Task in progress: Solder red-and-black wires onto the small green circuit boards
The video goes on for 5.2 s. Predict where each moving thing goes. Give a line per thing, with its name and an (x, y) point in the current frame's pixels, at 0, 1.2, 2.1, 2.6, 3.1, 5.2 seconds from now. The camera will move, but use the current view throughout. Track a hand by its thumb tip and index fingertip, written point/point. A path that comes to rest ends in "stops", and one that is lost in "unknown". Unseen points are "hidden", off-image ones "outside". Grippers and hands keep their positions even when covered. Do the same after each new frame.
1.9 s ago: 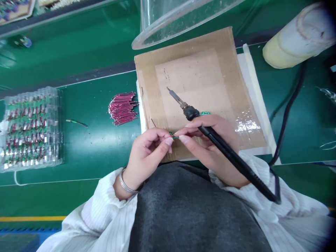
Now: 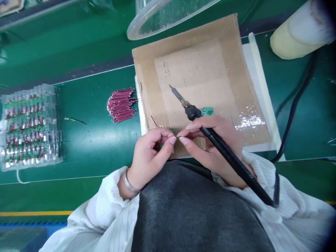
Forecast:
black soldering iron: (218, 143) (220, 144) (206, 143) (241, 142) hidden (258, 155)
left hand: (174, 138)/(174, 142) (176, 140)/(175, 144) (165, 138)/(165, 141) stops
right hand: (182, 139)/(186, 131) (180, 137)/(188, 129) (182, 135)/(178, 129) (206, 135)/(209, 123) unknown

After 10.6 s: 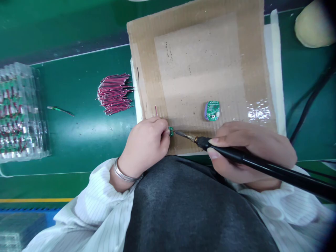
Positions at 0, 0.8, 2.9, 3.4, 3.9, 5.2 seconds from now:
black soldering iron: (249, 161) (246, 165) hidden outside (304, 139) (204, 143)
small green circuit board: (213, 111) (213, 111) (213, 111) (206, 119) (171, 130) (171, 130)
left hand: (166, 131)/(165, 137) (167, 131)/(165, 137) (118, 59)/(118, 59) (205, 125)/(211, 113) (115, 114)/(117, 114) (162, 138)/(164, 141)

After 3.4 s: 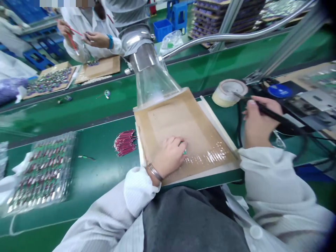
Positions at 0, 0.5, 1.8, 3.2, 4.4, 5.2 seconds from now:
black soldering iron: (265, 111) (217, 153) (181, 165) (198, 162) (202, 164) (201, 166)
small green circuit board: (184, 150) (162, 160) (162, 160) (165, 156) stops
left hand: (186, 155)/(187, 146) (127, 154)/(128, 154) (157, 166)/(159, 168) (161, 161)/(162, 164) stops
right hand: (253, 99)/(255, 95) (202, 150)/(201, 151) (164, 163)/(163, 163) (182, 158)/(177, 152) (187, 163)/(187, 159) (185, 163)/(183, 162)

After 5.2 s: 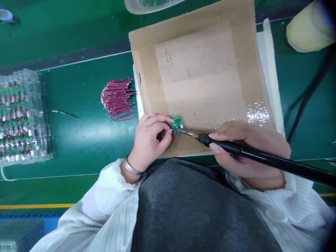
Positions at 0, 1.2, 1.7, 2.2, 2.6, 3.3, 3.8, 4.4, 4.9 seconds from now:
black soldering iron: (249, 153) (247, 154) (250, 158) (249, 158) (248, 158) (247, 159) (253, 159) (220, 138) (192, 137)
right hand: (212, 141)/(213, 141) (211, 144)/(211, 142) (218, 147)/(214, 147) unknown

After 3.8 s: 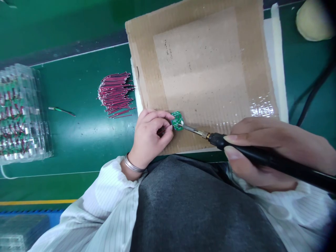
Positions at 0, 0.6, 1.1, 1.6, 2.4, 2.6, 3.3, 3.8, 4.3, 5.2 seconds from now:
black soldering iron: (257, 155) (222, 134) (192, 133) (214, 127) (241, 123) (241, 125) (239, 131) (238, 131) (240, 131) (254, 127)
small green circuit board: (177, 121) (177, 121) (174, 127) (176, 123) stops
wire lead with small metal connector: (62, 110) (62, 110) (62, 110) (115, 112) (187, 128) (188, 128) (191, 124) (193, 126) (194, 126) (191, 127)
right hand: (226, 146)/(222, 147) (201, 123)/(188, 115) (181, 130)/(171, 126) (191, 122)/(183, 116) (193, 130)/(212, 108) (191, 131)/(210, 109) (191, 130)/(209, 110) (193, 130)/(208, 115) (194, 131)/(209, 117) (202, 129)/(224, 112)

